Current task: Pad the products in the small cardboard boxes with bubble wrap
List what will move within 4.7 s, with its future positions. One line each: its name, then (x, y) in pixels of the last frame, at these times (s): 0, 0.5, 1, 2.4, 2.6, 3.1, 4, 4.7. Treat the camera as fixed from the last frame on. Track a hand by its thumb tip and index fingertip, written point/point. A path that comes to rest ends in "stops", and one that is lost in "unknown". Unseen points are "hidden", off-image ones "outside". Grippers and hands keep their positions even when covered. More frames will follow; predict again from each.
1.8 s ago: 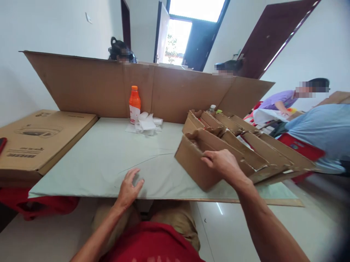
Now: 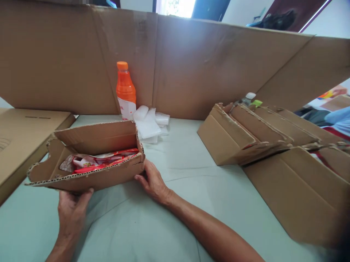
small cardboard box with red and white packets: (92, 160) (91, 156) (97, 157) (82, 174) (87, 158) (83, 167) stops
bubble wrap sheet: (148, 127) (146, 128) (156, 137) (155, 188) (155, 188) (162, 187) (166, 251) (161, 218)
left hand: (93, 184)/(80, 179) (92, 183)/(81, 181) (92, 183)/(81, 181) (47, 197)/(57, 185) (74, 187)/(66, 177) (80, 221)/(64, 208) outside/(158, 260) (148, 233)/(147, 207)
right hand: (136, 177)/(136, 160) (156, 148)/(149, 145) (175, 148)/(167, 143) (135, 220)/(135, 190) (133, 198)/(134, 168) (164, 171)/(161, 170) outside/(198, 237) (176, 256)/(174, 234)

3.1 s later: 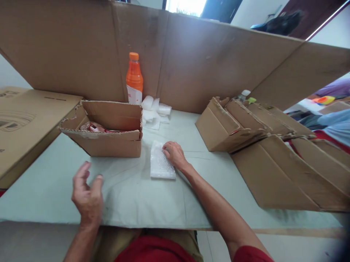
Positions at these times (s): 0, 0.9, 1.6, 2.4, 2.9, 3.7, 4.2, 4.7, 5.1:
bubble wrap sheet: (162, 160) (164, 187) (161, 175) (158, 176) (159, 187) (156, 192) (154, 192) (157, 205) (151, 202)
left hand: (100, 173)/(88, 164) (152, 207)/(157, 201) (149, 192)/(149, 174) (149, 188)/(151, 178) (149, 197)/(151, 185) (147, 190)/(148, 179) (153, 205)/(142, 185) (154, 211)/(151, 184) (143, 212)/(149, 187)
right hand: (164, 151)/(162, 150) (178, 228)/(186, 186) (169, 203)/(169, 189) (166, 203)/(162, 195) (171, 203)/(167, 192) (164, 205)/(162, 193) (165, 198)/(161, 190) (160, 211)/(160, 187) (165, 197)/(166, 188)

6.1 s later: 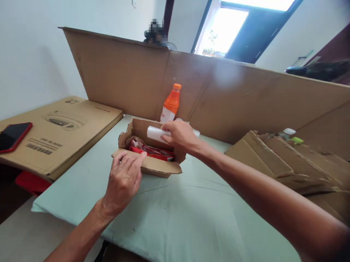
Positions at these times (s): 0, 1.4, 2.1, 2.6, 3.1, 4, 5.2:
small cardboard box with red and white packets: (150, 148) (187, 158) (148, 168) (117, 147) (91, 115) (104, 101) (108, 104)
small cardboard box with red and yellow packets: (257, 156) (257, 156) (257, 156) (257, 156) (257, 156) (257, 156) (257, 165)
bubble wrap sheet: (158, 134) (186, 151) (148, 157) (118, 138) hidden hidden hidden
left hand: (137, 167)/(148, 154) (161, 173)/(156, 153) (136, 205)/(115, 174) unknown
right hand: (164, 136)/(163, 133) (199, 176)/(200, 170) (170, 179)/(173, 162) (137, 157)/(143, 139) (113, 154)/(114, 137) (116, 155)/(114, 147) (270, 166)/(280, 156)

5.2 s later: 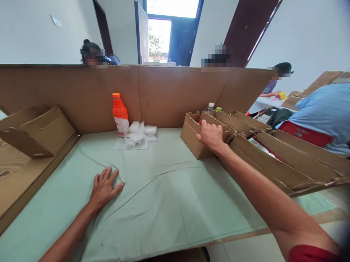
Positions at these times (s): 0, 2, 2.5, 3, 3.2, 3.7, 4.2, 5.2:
small cardboard box with red and yellow packets: (200, 136) (120, 168) (123, 168) (122, 167) (123, 165) (122, 161) (123, 160) (130, 150)
bubble wrap sheet: (150, 130) (150, 130) (150, 130) (152, 127) (157, 125) (169, 153) (166, 163) (163, 173)
right hand: (198, 134)/(201, 125) (154, 174)/(150, 163) (158, 135)/(155, 133) (159, 126)/(157, 124) (165, 126)/(163, 124) (179, 154)/(176, 150) (174, 171)/(171, 171) (163, 165)/(161, 158)

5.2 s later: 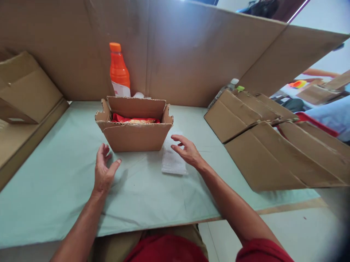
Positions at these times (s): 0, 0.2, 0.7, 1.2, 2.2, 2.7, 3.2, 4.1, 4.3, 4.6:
bubble wrap sheet: (174, 159) (174, 159) (179, 163) (179, 176) (177, 167) (180, 177) (179, 175) (177, 192) (177, 190) (178, 186)
left hand: (119, 158)/(104, 143) (116, 157)/(106, 145) (129, 174)/(129, 160) (164, 207)/(173, 197) (165, 196)/(172, 185) (166, 193)/(170, 183) (166, 200)/(172, 188) (162, 202)/(166, 189) (162, 195)/(163, 183) (164, 194)/(154, 178)
right hand: (171, 146)/(168, 138) (176, 157)/(172, 150) (182, 183)/(178, 184) (179, 210)/(175, 211) (182, 195)/(175, 192) (188, 202)/(184, 195) (182, 200)/(177, 193) (186, 201)/(181, 193) (184, 204)/(183, 194) (184, 197)/(181, 188)

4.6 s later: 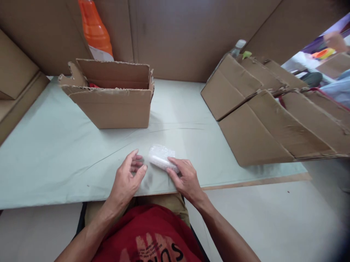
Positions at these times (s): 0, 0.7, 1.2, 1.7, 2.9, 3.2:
small cardboard box with red and yellow packets: (112, 95) (112, 95) (118, 97) (121, 143) (116, 141) (133, 139)
bubble wrap sheet: (162, 159) (158, 171) (180, 167) (205, 147) (137, 153) (144, 152)
left hand: (146, 165)/(140, 152) (148, 170)/(146, 151) (108, 99)/(116, 96) (97, 173)/(110, 167) (81, 171)/(65, 163) (89, 160)/(74, 143)
right hand: (168, 169)/(166, 160) (161, 174)/(159, 166) (180, 165)/(180, 168) (204, 148)/(205, 143) (144, 141)/(143, 143) (175, 165)/(176, 148)

